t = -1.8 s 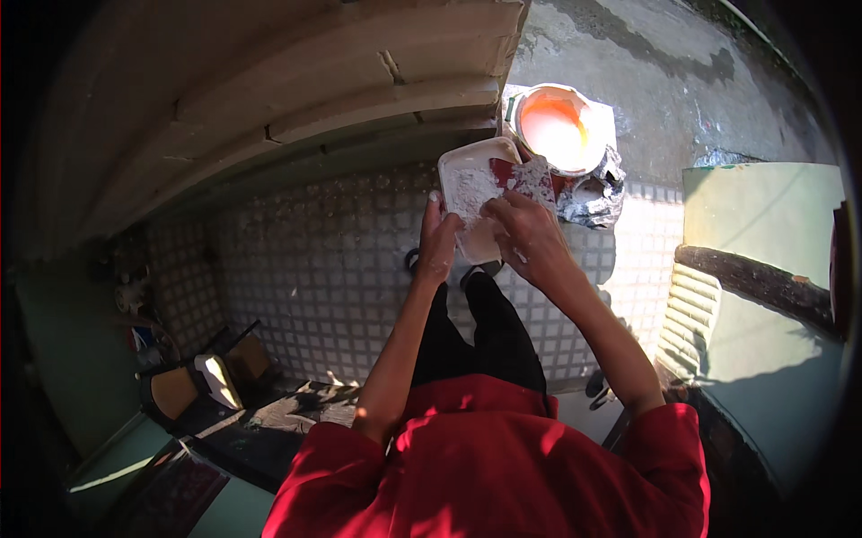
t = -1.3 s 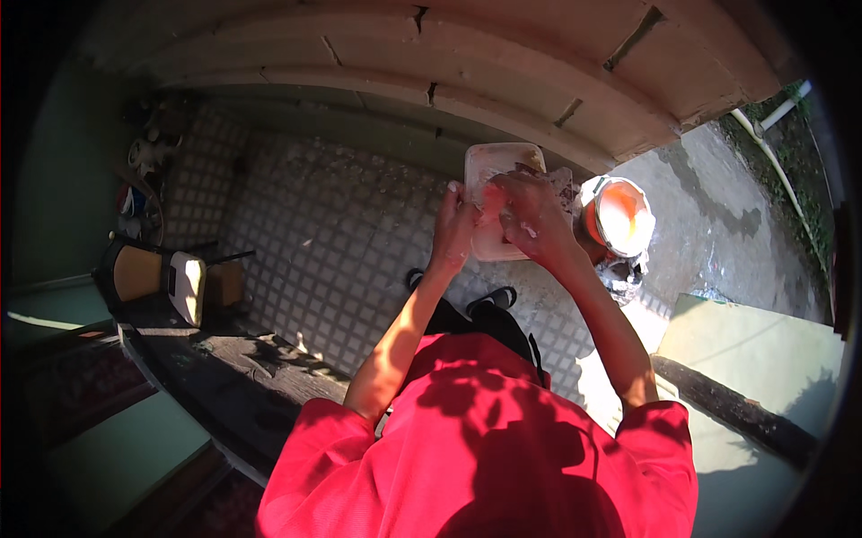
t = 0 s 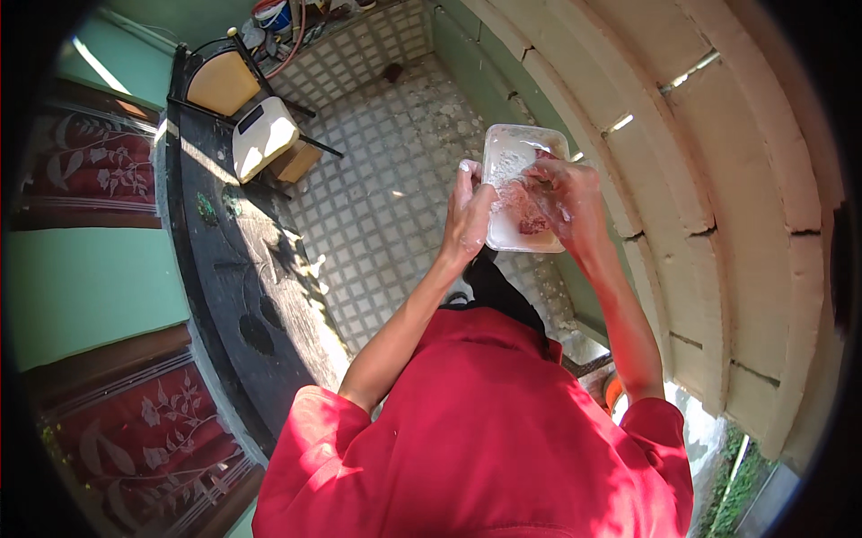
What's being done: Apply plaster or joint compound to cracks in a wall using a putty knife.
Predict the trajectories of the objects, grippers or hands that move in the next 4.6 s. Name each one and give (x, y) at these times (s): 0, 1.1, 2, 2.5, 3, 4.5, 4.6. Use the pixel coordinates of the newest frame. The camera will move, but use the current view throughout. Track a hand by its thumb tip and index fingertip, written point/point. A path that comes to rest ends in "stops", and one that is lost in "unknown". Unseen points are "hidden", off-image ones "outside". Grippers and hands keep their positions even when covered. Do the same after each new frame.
white plastic tray: (524, 188) (517, 110) (605, 219) (639, 282) (647, 297) (655, 302) (656, 302)
red plastic putty scraper: (531, 202) (542, 103) (648, 228) (667, 300) (664, 307) (679, 313) (678, 310)
left hand: (487, 184)/(488, 181) (484, 87)/(500, 84) (588, 162)/(613, 187) (646, 235)/(649, 250) (657, 250)/(665, 268) (660, 254)/(671, 277) (661, 254)/(673, 277)
right hand: (538, 187)/(529, 169) (568, 104)/(589, 100) (655, 232)/(664, 218) (660, 305)/(670, 289) (670, 322)/(680, 303) (679, 324)/(691, 305) (680, 324)/(692, 305)

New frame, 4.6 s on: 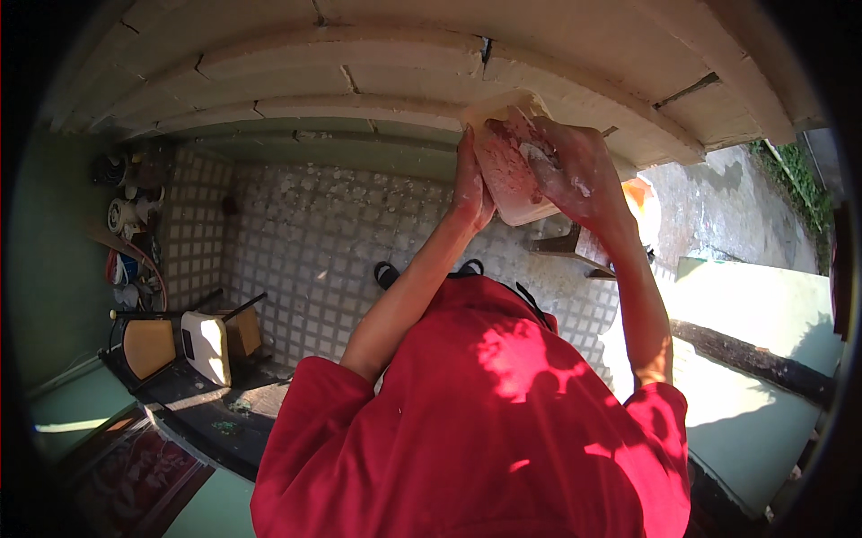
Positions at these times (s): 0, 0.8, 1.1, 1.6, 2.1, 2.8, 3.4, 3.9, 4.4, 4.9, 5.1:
white plastic tray: (512, 159) (518, 154) (509, 155) (524, 160) (538, 165) (550, 178) (552, 179) (551, 182) (553, 183) (551, 191) (552, 194)
red plastic putty scraper: (520, 152) (545, 134) (516, 149) (539, 151) (552, 163) (566, 177) (561, 183) (581, 173) (582, 175) (602, 185) (586, 206)
right hand: (534, 161)/(531, 129) (557, 149)/(553, 121) (529, 159)/(525, 135) (559, 154)/(553, 134) (571, 170)/(562, 141) (578, 182)/(570, 155) (575, 184)/(569, 162) (591, 182)/(584, 156) (592, 182)/(587, 159) (628, 203)/(623, 170) (623, 209)/(607, 195)

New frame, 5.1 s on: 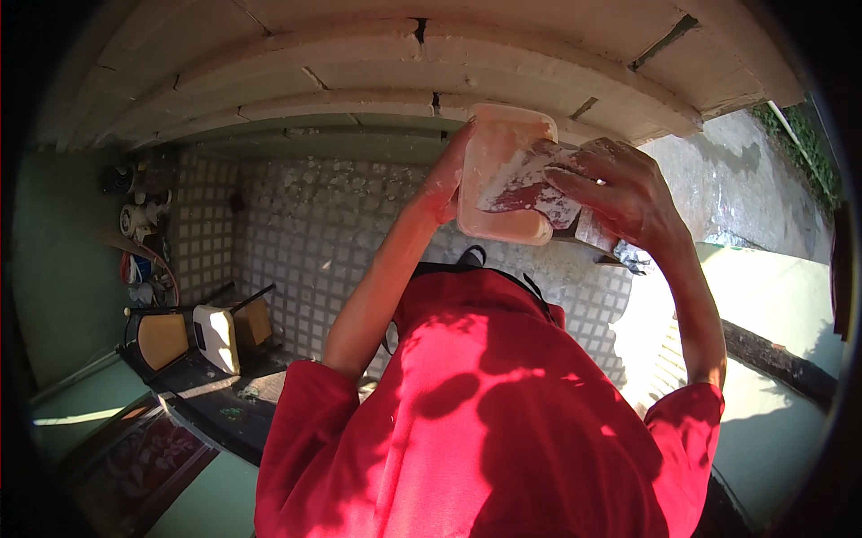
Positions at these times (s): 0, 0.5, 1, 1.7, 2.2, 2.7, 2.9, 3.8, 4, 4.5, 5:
white plastic tray: (506, 174) (506, 183) (512, 193) (524, 194) (528, 184) (531, 178) (536, 177) (539, 193) (537, 190) (550, 190) (561, 195)
red plastic putty scraper: (535, 184) (580, 200) (594, 209) (605, 211) (610, 206) (623, 165) (602, 148) (621, 182) (627, 182) (644, 149) (625, 199)
left hand: (472, 110)/(509, 118) (477, 134)/(504, 144) (484, 142)/(513, 151) (496, 141)/(525, 152) (500, 133)/(527, 142) (499, 125)/(528, 138) (506, 108)/(538, 124) (503, 139)/(534, 147) (502, 136)/(534, 145) (523, 130)/(540, 165) (534, 138)/(554, 152)
right hand: (585, 186)/(557, 169) (607, 219)/(586, 196) (619, 233)/(603, 206) (630, 226)/(619, 207) (642, 221)/(626, 203) (663, 183)/(657, 160) (636, 155)/(631, 140) (647, 164)/(640, 169) (651, 168)/(644, 171) (666, 131)/(656, 104) (636, 188)/(620, 158)

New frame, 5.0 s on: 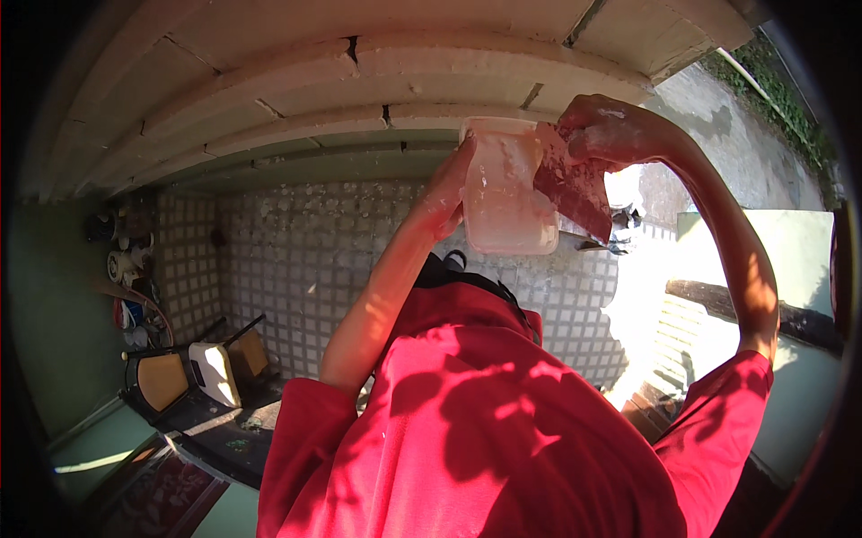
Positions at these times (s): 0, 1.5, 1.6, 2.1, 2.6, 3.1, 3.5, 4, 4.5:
white plastic tray: (509, 186) (472, 154) (471, 154) (478, 162) (529, 188) (552, 203) stops
red plastic putty scraper: (574, 178) (499, 141) (500, 141) (479, 158) (535, 189) (580, 212) (584, 210) (591, 206) (575, 204)
left hand: (470, 134)/(498, 144) (432, 101)/(467, 117) (432, 101)/(466, 117) (438, 110)/(467, 126) (491, 142)/(513, 151) (519, 166)/(540, 166) (520, 170)/(544, 167) (516, 168)/(541, 166) (526, 163)/(544, 166)
right hand: (582, 164)/(563, 137) (508, 146)/(521, 140) (509, 145)/(523, 139) (506, 163)/(514, 152) (567, 189)/(566, 180) (596, 215)/(594, 204) (592, 215)/(590, 198) (603, 210)/(599, 199) (594, 210)/(588, 195)

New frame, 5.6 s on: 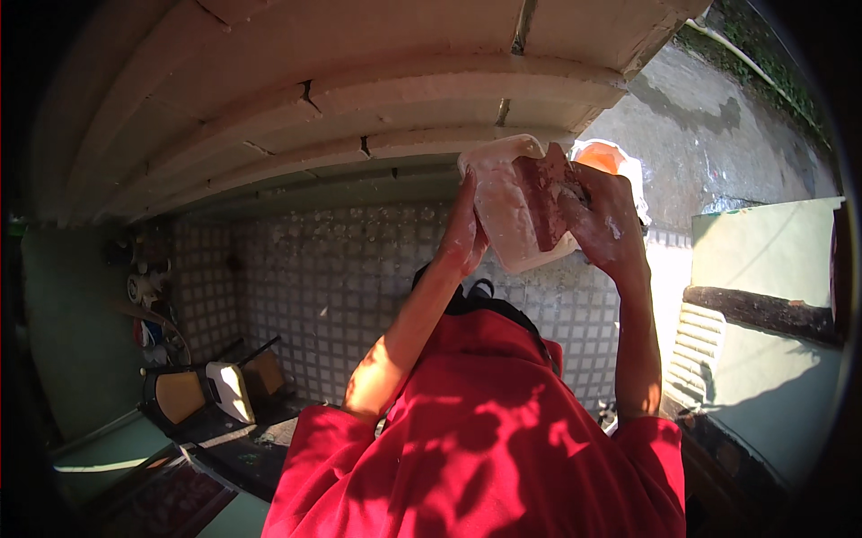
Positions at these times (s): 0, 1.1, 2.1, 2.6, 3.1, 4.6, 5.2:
white plastic tray: (516, 202) (474, 201) (522, 188) (525, 189) (524, 196) (514, 177) (522, 177)
red plastic putty scraper: (547, 194) (483, 191) (536, 187) (517, 193) (549, 183) (547, 162) (536, 175)
left hand: (465, 170)/(499, 169) (428, 152)/(469, 162) (479, 148)/(519, 153) (481, 149)/(518, 158) (483, 152)/(519, 158) (464, 136)/(507, 142) (476, 137)/(515, 141)
right hand: (566, 197)/(568, 192) (500, 194)/(503, 187) (548, 187)/(550, 182) (536, 195)/(532, 183) (561, 184)/(547, 148) (555, 167)/(551, 159) (552, 171)/(552, 169)

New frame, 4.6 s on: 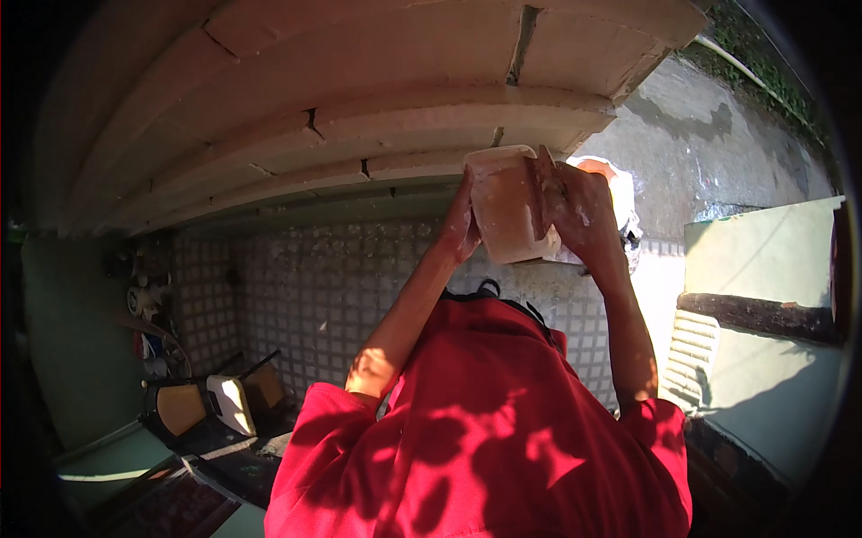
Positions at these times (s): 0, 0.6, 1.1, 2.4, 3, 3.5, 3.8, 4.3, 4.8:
white plastic tray: (510, 203) (519, 204) (530, 213) hidden (536, 189) (529, 189) (535, 185) (544, 177) (546, 160)
red plastic putty scraper: (541, 192) (531, 204) (545, 206) (590, 185) (585, 186) (577, 186) (570, 176) (598, 145) (609, 131)
left hand: (464, 166)/(504, 169) (476, 167)/(512, 168) (489, 173)/(523, 177) unknown
right hand: (549, 197)/(545, 189) (546, 201)/(546, 197) (556, 204)/(552, 206) (611, 207)/(605, 186) (599, 206)/(594, 195) (583, 208)/(586, 185) (580, 199)/(579, 181) (602, 171)/(596, 161) (615, 156)/(610, 147)

